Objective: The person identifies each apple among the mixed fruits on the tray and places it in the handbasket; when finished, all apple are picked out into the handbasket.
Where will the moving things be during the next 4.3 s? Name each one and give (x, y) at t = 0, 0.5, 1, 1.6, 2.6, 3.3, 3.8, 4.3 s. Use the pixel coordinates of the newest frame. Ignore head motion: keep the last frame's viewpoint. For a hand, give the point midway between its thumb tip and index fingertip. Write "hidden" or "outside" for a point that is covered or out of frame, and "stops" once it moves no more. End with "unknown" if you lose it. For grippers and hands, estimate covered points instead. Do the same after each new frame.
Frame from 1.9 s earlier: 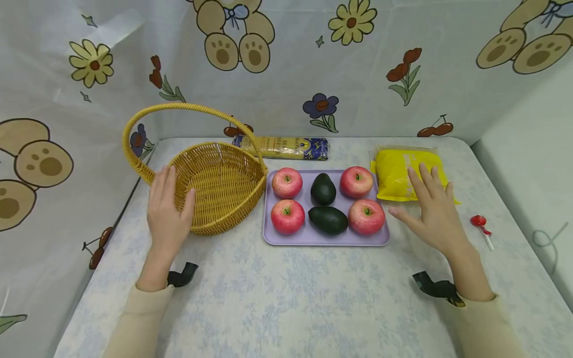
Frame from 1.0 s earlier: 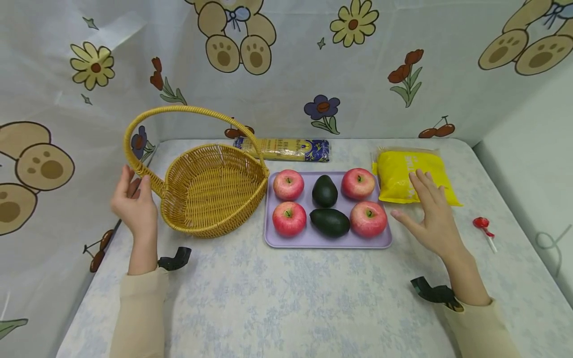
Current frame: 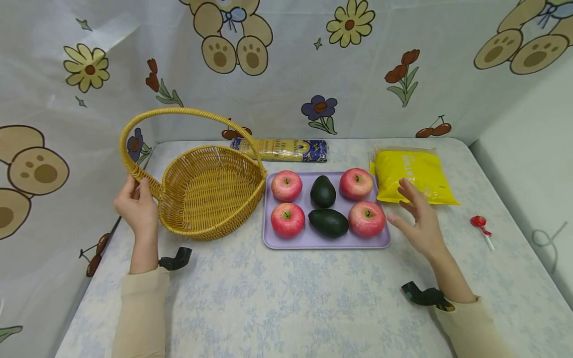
red apple: (366, 220) (366, 220) (366, 220) (366, 220) (366, 219) (358, 206) (308, 189) (227, 179)
right hand: (399, 198) (385, 208) (378, 214) (373, 218) (372, 217) (364, 205) (312, 187) (228, 177)

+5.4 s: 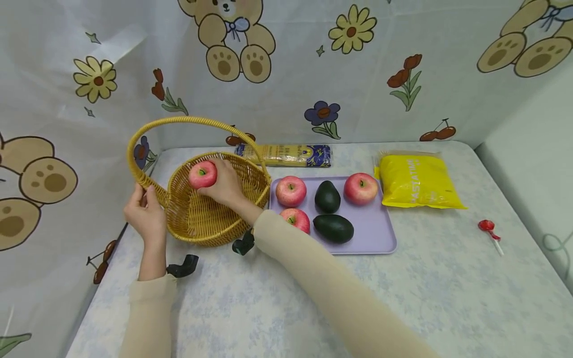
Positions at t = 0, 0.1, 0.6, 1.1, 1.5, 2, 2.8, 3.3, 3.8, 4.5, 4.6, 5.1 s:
right hand: (205, 175) (207, 174) (207, 178) (209, 181) (211, 180) (213, 178) (201, 195) (303, 197) (377, 166) (378, 170) stops

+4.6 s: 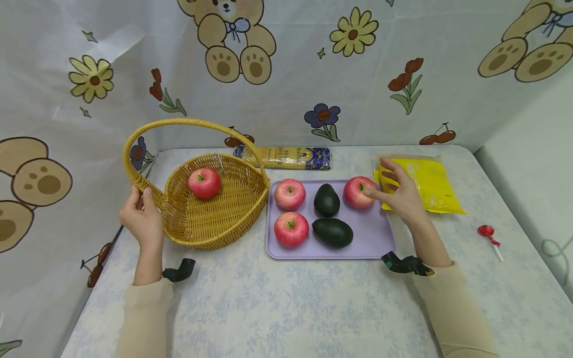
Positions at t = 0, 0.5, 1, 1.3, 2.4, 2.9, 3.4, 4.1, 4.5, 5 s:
red apple: (360, 193) (360, 193) (360, 193) (360, 193) (361, 193) (361, 193) (361, 193) (366, 185) (372, 179) (344, 176)
right hand: (378, 174) (375, 176) (373, 180) (373, 181) (365, 188) (365, 190) (365, 190) (370, 182) (377, 174) (347, 171)

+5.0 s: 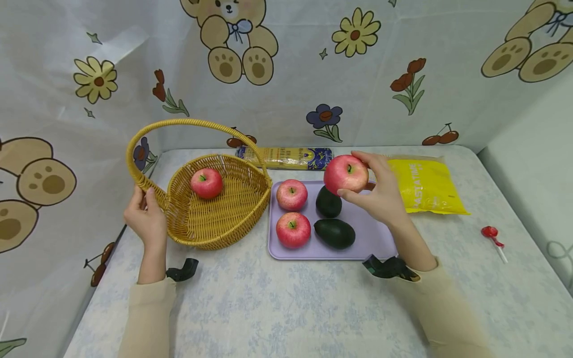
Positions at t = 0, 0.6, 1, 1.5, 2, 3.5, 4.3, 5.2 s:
red apple: (346, 176) (256, 194) (213, 201) (192, 201) (196, 207) (194, 211) stops
right hand: (349, 171) (256, 190) (212, 197) (192, 199) (195, 202) (198, 209) (234, 216) (304, 216)

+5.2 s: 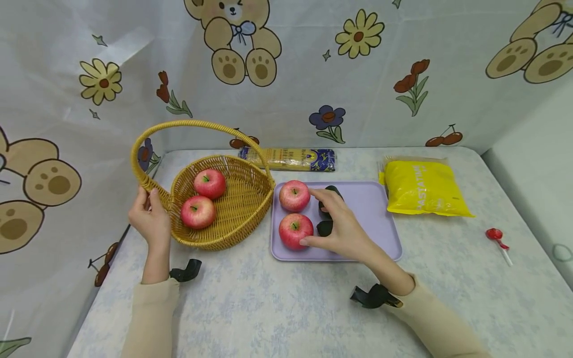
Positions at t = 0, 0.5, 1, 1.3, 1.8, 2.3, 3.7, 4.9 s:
red apple: (295, 232) (295, 232) (295, 232) (295, 232) (295, 232) (295, 232) (295, 221) (227, 183)
right hand: (307, 217) (306, 219) (302, 225) (300, 227) (299, 231) (298, 234) (298, 222) (229, 182)

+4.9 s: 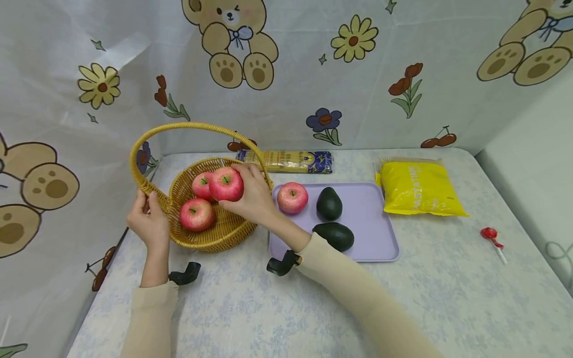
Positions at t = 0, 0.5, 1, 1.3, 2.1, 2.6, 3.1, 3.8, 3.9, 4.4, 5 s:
right hand: (228, 184) (228, 182) (231, 183) (231, 182) (231, 183) (224, 189) (238, 212) (295, 175) (295, 175) (296, 181) (296, 187)

